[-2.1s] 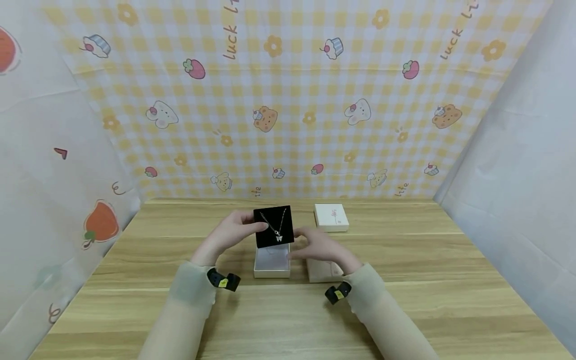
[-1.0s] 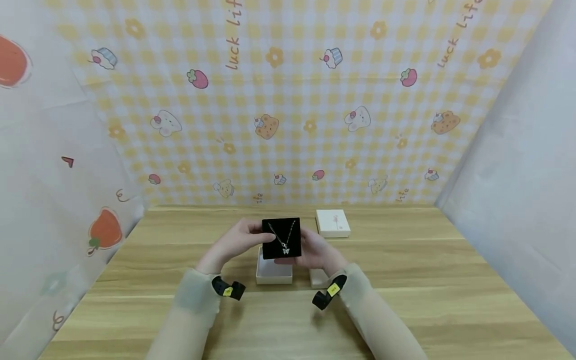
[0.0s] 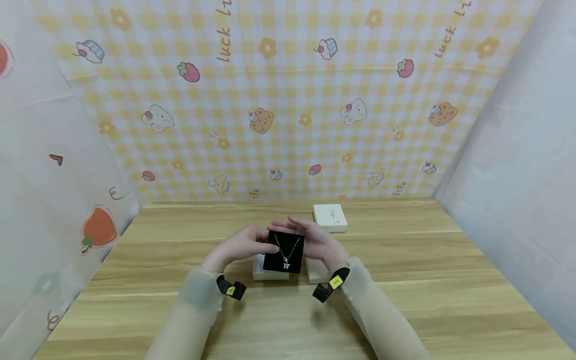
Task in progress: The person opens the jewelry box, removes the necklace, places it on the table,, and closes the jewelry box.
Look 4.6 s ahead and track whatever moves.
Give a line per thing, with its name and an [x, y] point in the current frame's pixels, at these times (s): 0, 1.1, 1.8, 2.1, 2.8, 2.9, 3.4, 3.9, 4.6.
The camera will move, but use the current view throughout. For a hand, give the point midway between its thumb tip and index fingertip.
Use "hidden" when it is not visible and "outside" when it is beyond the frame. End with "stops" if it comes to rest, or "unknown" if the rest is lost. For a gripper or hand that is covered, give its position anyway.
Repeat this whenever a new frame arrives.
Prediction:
black foam jewelry insert: [284, 252] [286, 263] stops
silver butterfly necklace: [285, 260] [287, 271] [286, 275] [286, 276] [287, 275] [288, 275] [289, 271] stops
left hand: [273, 252] [273, 263] [271, 265] [272, 268] [266, 264] stops
right hand: [276, 222] [279, 228] [277, 230] [279, 229] [282, 225] [281, 225] [285, 219] [289, 215] [293, 211]

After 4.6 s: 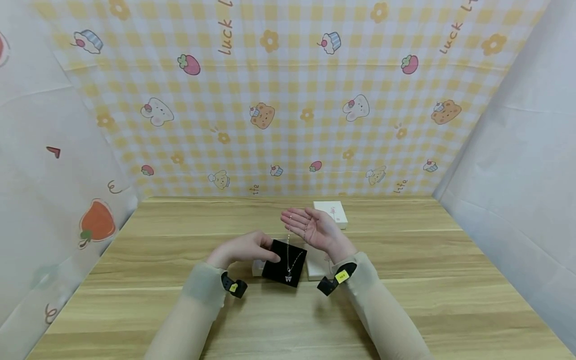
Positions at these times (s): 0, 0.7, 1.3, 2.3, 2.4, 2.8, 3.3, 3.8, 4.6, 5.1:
silver butterfly necklace: [290, 267] [290, 268] [291, 267] [294, 265] [294, 263] [294, 256] [297, 245] [300, 235] [302, 211] [303, 204]
right hand: [294, 208] [295, 206] [298, 205] [300, 202] [300, 202] [298, 196] [298, 189] [300, 180] [302, 161] [302, 157]

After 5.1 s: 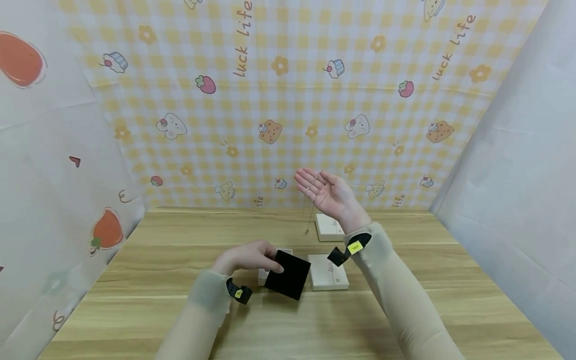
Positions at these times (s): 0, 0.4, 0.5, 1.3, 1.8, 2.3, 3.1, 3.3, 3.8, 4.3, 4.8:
black foam jewelry insert: [288, 275] [286, 276] [285, 276] [279, 272] [271, 268] [259, 260] [246, 251] stops
silver butterfly necklace: [310, 213] [303, 218] [303, 218] [297, 237] [297, 227] [287, 227] [272, 228] [271, 229] [273, 231] [275, 232] [278, 233]
left hand: [269, 270] [268, 272] [267, 271] [267, 270] [260, 266] [246, 259] [231, 252] stops
right hand: [309, 169] [306, 173] [305, 174] [300, 199] [297, 184] [280, 178] [266, 189] [267, 191] [275, 193] [279, 195] [284, 201]

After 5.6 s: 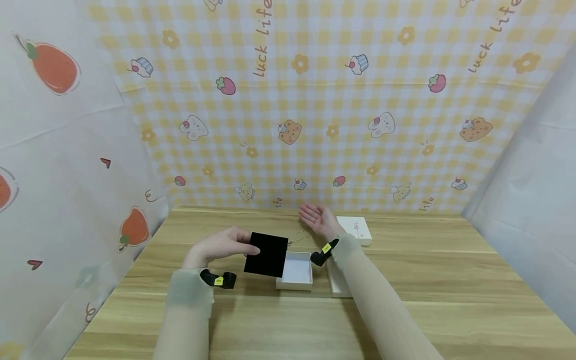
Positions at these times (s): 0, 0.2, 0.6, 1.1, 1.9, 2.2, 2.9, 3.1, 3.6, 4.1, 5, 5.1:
closed white jewelry box: [355, 229] [355, 229] [355, 229] [355, 229] [359, 225] [360, 225] [362, 227] [363, 228] [365, 229] [366, 229] stops
right hand: [309, 206] [310, 206] [313, 206] [317, 203] [321, 203] [321, 205] [326, 206] [328, 205] [330, 202] [335, 201] [336, 195] [335, 195]

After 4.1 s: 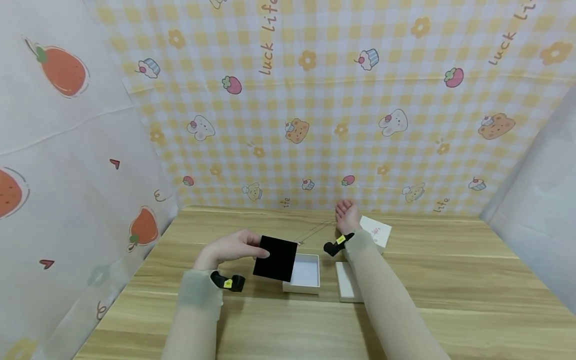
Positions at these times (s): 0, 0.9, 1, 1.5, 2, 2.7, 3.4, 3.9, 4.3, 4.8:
black foam jewelry insert: [275, 259] [277, 255] [278, 254] [283, 253] [290, 243] [299, 246] [304, 242] [310, 236] stops
silver butterfly necklace: [315, 233] [315, 234] [315, 234] [303, 244] stops
left hand: [260, 259] [263, 256] [264, 256] [266, 255] [272, 246] [285, 248] [280, 237] [278, 254] [283, 268] [285, 272]
right hand: [344, 201] [345, 196] [344, 196] [341, 205] [320, 225] [310, 242] [315, 238] [321, 234] stops

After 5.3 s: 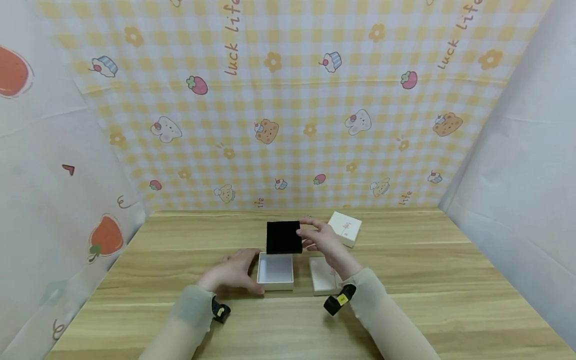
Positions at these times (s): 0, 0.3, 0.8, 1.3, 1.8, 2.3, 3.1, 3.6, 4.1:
black foam jewelry insert: [284, 237] [283, 243] [278, 252] [276, 258] [276, 261] [275, 263] stops
right hand: [295, 227] [293, 232] [287, 241] [284, 246] [283, 249] [283, 252] [282, 254] [282, 256] [278, 260]

